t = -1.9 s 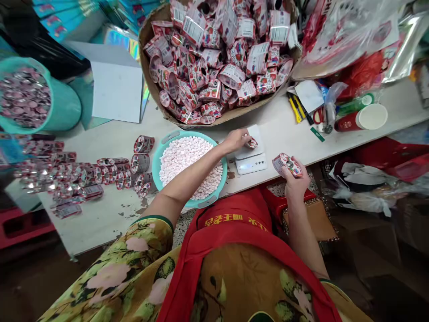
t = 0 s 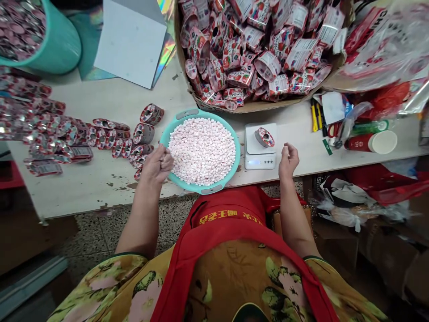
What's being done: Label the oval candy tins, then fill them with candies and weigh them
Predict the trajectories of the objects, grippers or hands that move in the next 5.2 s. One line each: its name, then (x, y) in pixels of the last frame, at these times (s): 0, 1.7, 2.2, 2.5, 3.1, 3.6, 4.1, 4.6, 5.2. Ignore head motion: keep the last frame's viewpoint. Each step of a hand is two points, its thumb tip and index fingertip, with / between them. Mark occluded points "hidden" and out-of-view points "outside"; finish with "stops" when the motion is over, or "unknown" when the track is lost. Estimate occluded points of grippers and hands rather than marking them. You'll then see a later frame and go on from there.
oval red-and-pink candy tin: (264, 137) (137, 185) (118, 172) (118, 173) (111, 176) (111, 176) (115, 174) (122, 175) (122, 175)
oval red-and-pink candy tin: hidden hidden hidden hidden (235, 129) (246, 136) (229, 135) (217, 142) (219, 143)
left hand: (166, 143)/(167, 155) (136, 186)/(136, 191) (124, 175)/(122, 175) (130, 170)/(126, 168) (151, 156)/(155, 153) (151, 169)/(152, 169) (118, 178)/(121, 177) (174, 140)/(178, 135) (199, 133)/(200, 136)

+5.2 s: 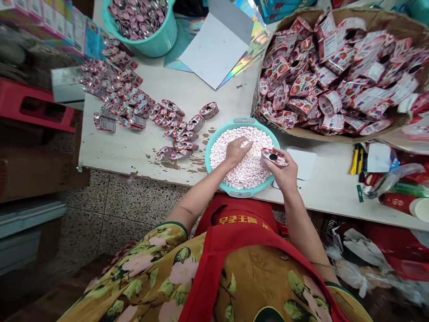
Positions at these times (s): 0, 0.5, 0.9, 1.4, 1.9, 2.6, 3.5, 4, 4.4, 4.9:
oval red-and-pink candy tin: (274, 157) (254, 157) (253, 156) (254, 155) (255, 156) (278, 162) (302, 162) stops
oval red-and-pink candy tin: hidden hidden hidden hidden hidden hidden (331, 121) (341, 146) (265, 153) (253, 153)
right hand: (264, 160)/(272, 150) (243, 161)/(247, 153) (244, 160)/(247, 148) (248, 160)/(249, 147) (247, 160)/(250, 151) (274, 167)/(281, 154) (346, 110)/(334, 123) (337, 151)/(352, 141) (260, 159)/(266, 146) (247, 157)/(249, 145)

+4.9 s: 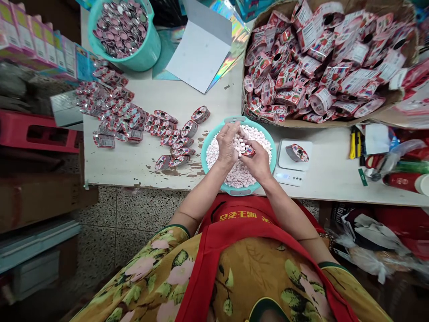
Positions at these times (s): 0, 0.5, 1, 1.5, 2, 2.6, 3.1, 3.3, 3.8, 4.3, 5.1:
oval red-and-pink candy tin: (297, 153) (297, 153) (297, 153) (297, 153) (253, 137) (203, 118) (199, 128) stops
oval red-and-pink candy tin: (247, 150) (248, 149) (247, 148) (252, 152) (319, 169) (300, 153) stops
oval red-and-pink candy tin: hidden hidden hidden hidden hidden hidden hidden hidden (307, 94) (314, 101) (248, 156)
left hand: (235, 117)/(239, 130) (241, 111)/(242, 126) (239, 114)/(243, 127) (250, 114)/(252, 126) unknown
right hand: (241, 155)/(241, 143) (240, 155)/(242, 143) (239, 153)/(243, 143) (245, 156)/(249, 145) (322, 171)/(330, 166) (309, 143)/(320, 138) (297, 77)/(302, 88) (290, 87)/(298, 86) (293, 96)/(298, 102) (304, 108)/(316, 96) (240, 160)/(240, 151)

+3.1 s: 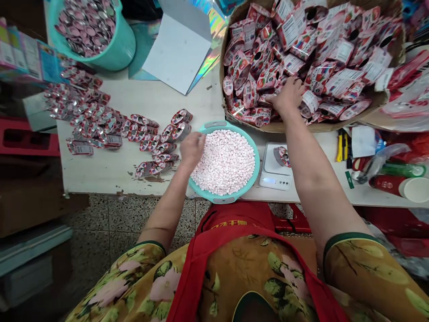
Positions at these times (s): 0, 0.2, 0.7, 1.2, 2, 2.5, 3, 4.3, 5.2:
oval red-and-pink candy tin: hidden hidden (289, 94) (293, 104) (226, 164) (225, 161) (228, 161) (311, 192) (309, 178)
left hand: (208, 137)/(208, 137) (230, 148)/(226, 142) (230, 152)/(228, 152) (205, 133)/(210, 140) (207, 139)/(210, 147) (209, 128)/(212, 138) (211, 128)/(219, 137) (272, 158)/(271, 159) (286, 162)/(283, 162)
right hand: (278, 76)/(285, 87) (271, 87)/(280, 86) (274, 97)/(282, 102) (282, 112)/(295, 98) (217, 169)/(217, 160) (216, 167)/(217, 156) (217, 167)/(219, 156) (304, 192)/(314, 186) (305, 178)/(313, 174)

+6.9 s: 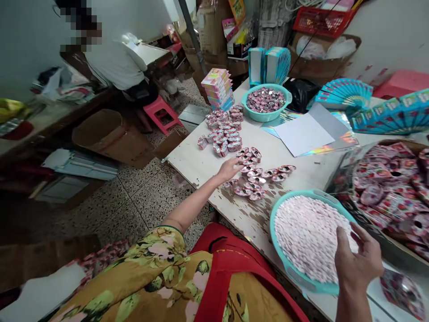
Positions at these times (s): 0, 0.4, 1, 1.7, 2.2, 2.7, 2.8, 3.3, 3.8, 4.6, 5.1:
bunch of oval tins with shiny seals: (224, 131) (223, 129) (226, 139) (229, 138) (227, 134) (217, 137) (212, 140) (210, 137) (213, 151) (204, 136) (206, 139)
left hand: (242, 166)/(244, 163) (212, 132)/(214, 127) (242, 112)/(243, 106) (239, 112)/(239, 114) (217, 108)/(222, 111) (201, 120)/(205, 123) (196, 124)/(200, 128) (195, 126)/(198, 122) (238, 144)/(241, 143) (225, 124)/(228, 122) (194, 115)/(198, 118)
right hand: (338, 230)/(354, 223) (239, 137)/(249, 134) (241, 120)/(247, 122) (238, 108)/(240, 111) (234, 110)/(234, 112) (216, 119)/(216, 119) (211, 122)/(210, 121) (226, 129)/(235, 123) (215, 148)/(238, 146) (212, 144)/(226, 137) (232, 172)/(238, 168)

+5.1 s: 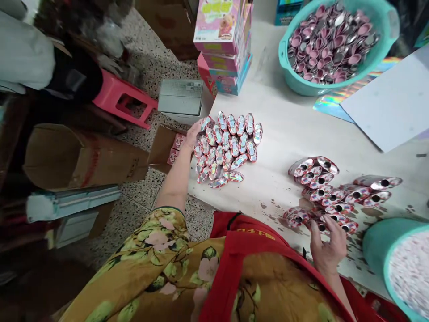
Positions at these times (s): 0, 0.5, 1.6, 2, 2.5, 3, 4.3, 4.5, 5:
bunch of open oval candy tins: (320, 195) (320, 195) (305, 179) (291, 159) (290, 163) stops
small bunch of open oval candy tins: (372, 191) (372, 191) (372, 191) (372, 191) (375, 193) (326, 142) (313, 145) stops
left hand: (200, 123)/(202, 119) (206, 142)/(207, 134) (292, 204)/(293, 188) (281, 184)/(276, 170) (395, 196)/(404, 180) (330, 151)/(333, 128) (371, 276)/(393, 271) outside outside
right hand: (312, 222)/(322, 216) (316, 240)/(327, 234) (324, 192)/(333, 184) (304, 164)/(307, 154) (394, 205)/(411, 198) (342, 150)/(347, 137) (357, 312)/(347, 298) outside outside

